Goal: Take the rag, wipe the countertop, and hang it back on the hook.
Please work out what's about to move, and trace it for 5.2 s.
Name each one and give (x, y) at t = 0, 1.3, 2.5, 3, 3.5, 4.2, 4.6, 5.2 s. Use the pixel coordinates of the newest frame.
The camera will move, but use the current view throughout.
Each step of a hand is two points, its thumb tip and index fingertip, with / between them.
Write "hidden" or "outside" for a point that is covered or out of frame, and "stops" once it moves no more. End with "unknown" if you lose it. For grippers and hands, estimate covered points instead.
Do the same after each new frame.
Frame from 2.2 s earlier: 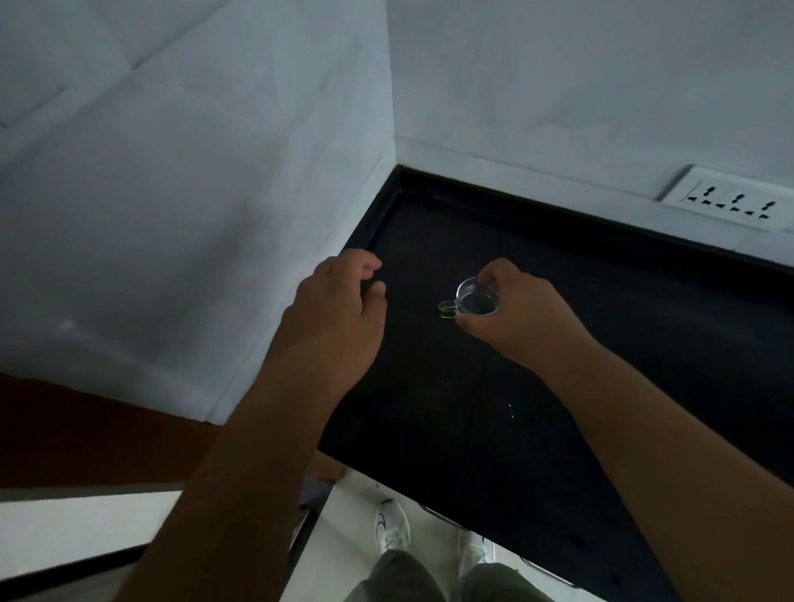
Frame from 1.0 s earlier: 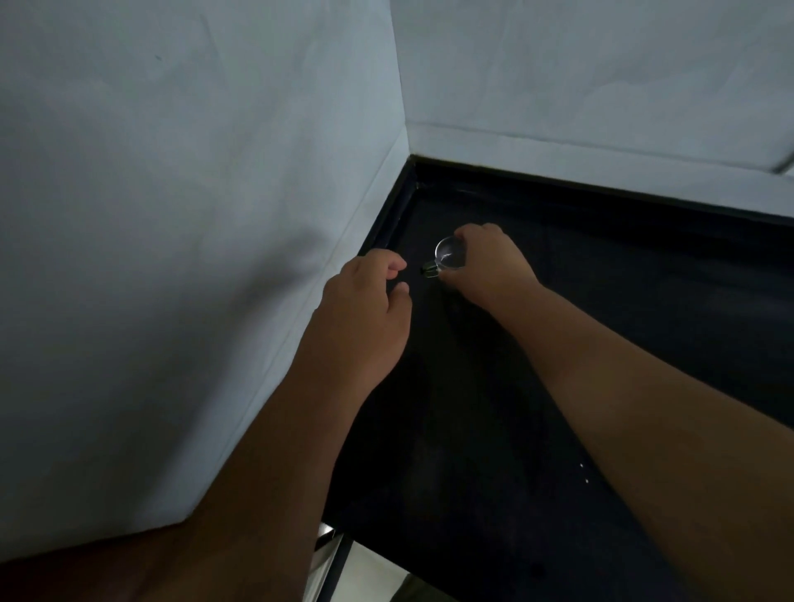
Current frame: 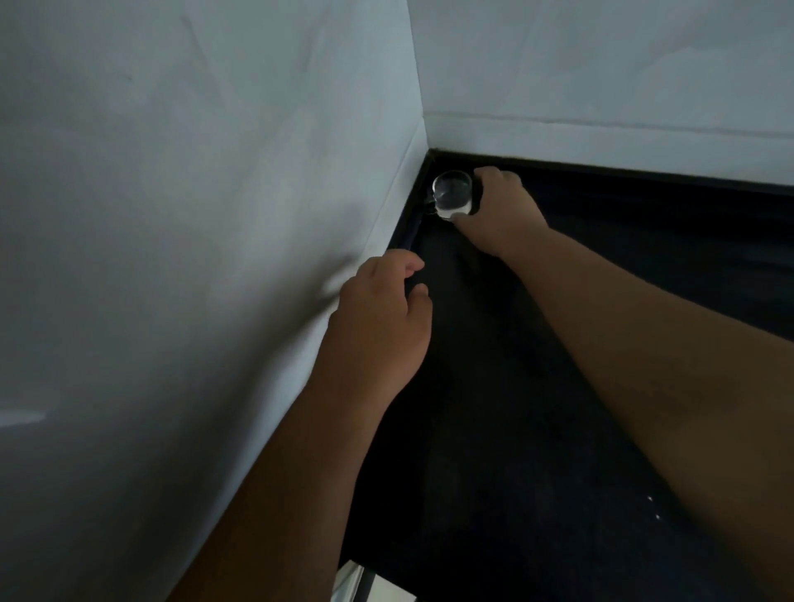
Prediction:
left hand: (419, 280)/(422, 253) (591, 482)/(580, 375) unknown
right hand: (451, 216)/(478, 169) outside unknown

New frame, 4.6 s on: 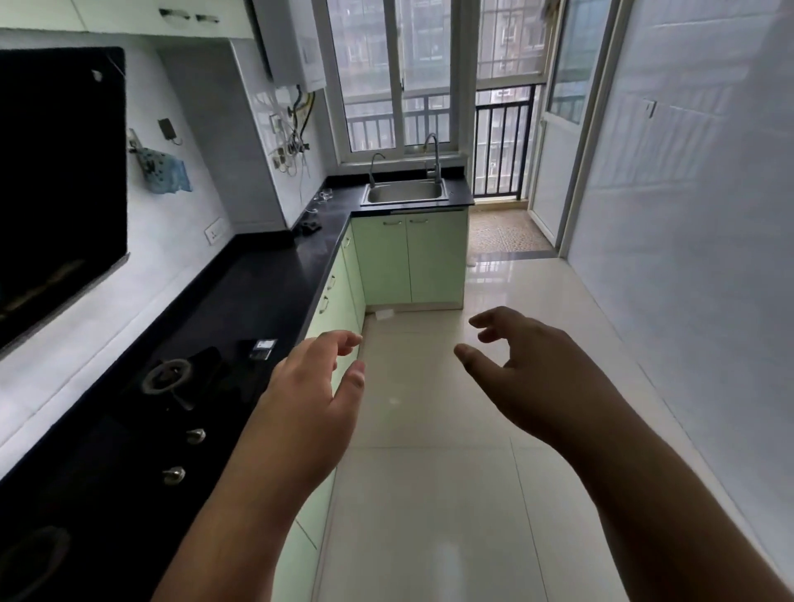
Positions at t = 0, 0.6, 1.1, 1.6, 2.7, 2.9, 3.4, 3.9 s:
left hand: (359, 360)/(363, 334) (436, 286)/(438, 273) (404, 245)/(404, 237) (388, 215)/(385, 209) (306, 187)/(301, 185) (287, 181)/(280, 180) (246, 167)/(233, 166) (223, 163)/(208, 162)
right hand: (458, 343)/(468, 315) (508, 284)/(519, 268) (458, 243)/(470, 233) (429, 206)/(435, 202) (323, 176)/(323, 176) (307, 175)/(306, 175) (252, 163)/(245, 164) (194, 159)/(184, 157)

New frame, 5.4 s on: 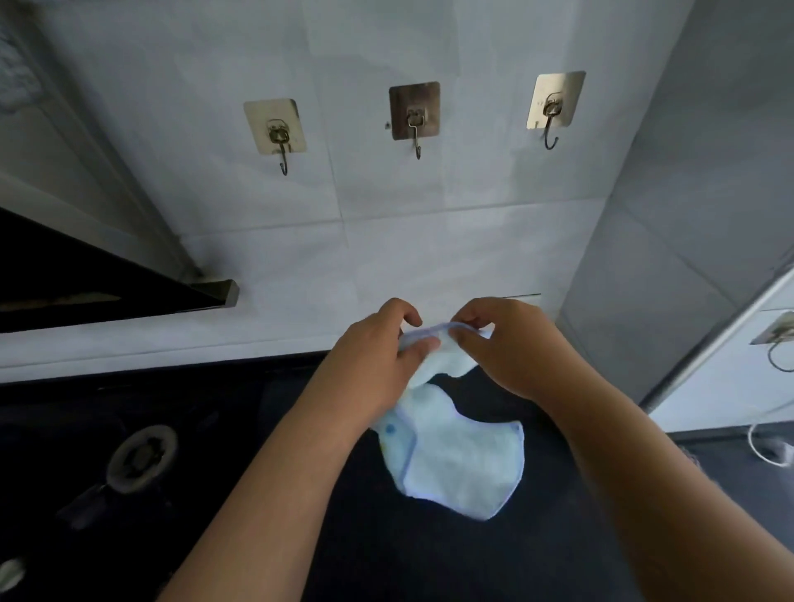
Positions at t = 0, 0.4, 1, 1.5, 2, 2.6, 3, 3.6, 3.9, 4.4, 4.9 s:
light blue polka-dot rag: (447, 434) (415, 417) (475, 386) (485, 464) (477, 466) (491, 499) (483, 505) (499, 488) (428, 459) (484, 494) (562, 492)
left hand: (437, 338)/(421, 320) (369, 363)/(361, 374) (543, 430)/(529, 396) (468, 463)/(464, 432) (442, 521)/(436, 502) (428, 493)/(408, 505) (436, 582)/(412, 485) (409, 476)/(405, 453) (384, 464)/(382, 441) (411, 472)/(407, 449) (429, 477)/(429, 451)
right hand: (456, 325)/(450, 332) (434, 324)/(427, 323) (537, 353)/(515, 354) (526, 431)/(509, 427) (487, 500)/(486, 465) (507, 492)/(506, 493) (462, 508)/(479, 469) (434, 473)/(471, 435) (378, 474)/(399, 425) (436, 491)/(464, 448) (515, 467)/(559, 446)

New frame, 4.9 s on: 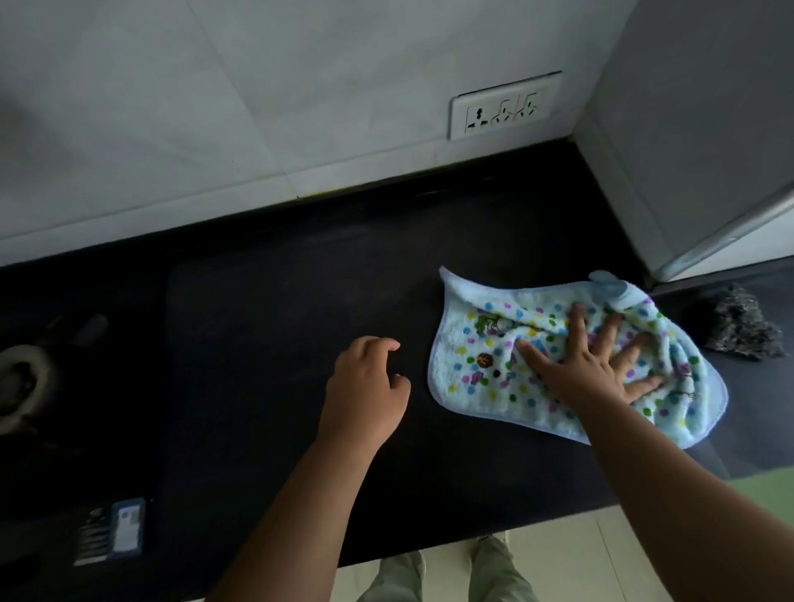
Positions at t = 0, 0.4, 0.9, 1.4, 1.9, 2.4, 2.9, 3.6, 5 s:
light blue polka-dot rag: (571, 360) (419, 350) (470, 290) (499, 362) (465, 429) (479, 429) hidden hidden hidden
left hand: (397, 370)/(395, 336) (359, 368)/(355, 332) (345, 353)/(340, 318) (376, 366)/(370, 328) (419, 408)/(405, 362) (413, 383)/(419, 359) unknown
right hand: (514, 342)/(573, 305) (351, 377)/(376, 316) (409, 294)/(452, 252) (449, 359)/(492, 324) (464, 386)/(465, 330) (501, 351)/(498, 354) unknown

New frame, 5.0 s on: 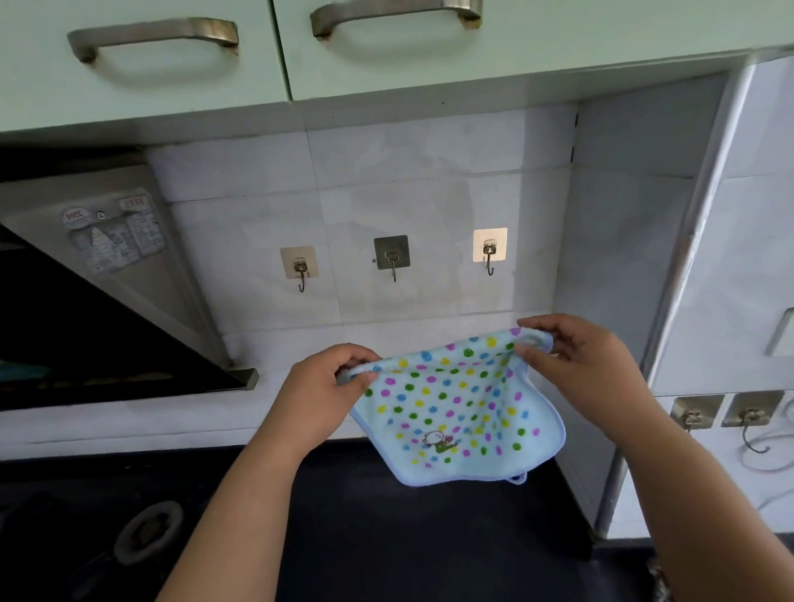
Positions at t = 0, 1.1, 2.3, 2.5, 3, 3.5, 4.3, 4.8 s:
light blue polka-dot rag: (455, 407) (475, 412) (427, 368) (416, 363) (390, 306) (402, 298) (399, 304) (402, 311)
left hand: (370, 369)/(379, 364) (354, 344)/(370, 349) (363, 353)/(363, 352) (346, 319)/(343, 318) (344, 291)/(349, 281) (348, 283)/(360, 271) (381, 279)/(386, 273) (387, 278)/(390, 273)
right hand: (520, 350)/(518, 330) (527, 330)/(532, 336) (480, 325)/(481, 331) (463, 306)/(469, 303) (429, 285)/(433, 268) (444, 286)/(441, 291) (408, 267)/(407, 278) (410, 275)/(410, 266)

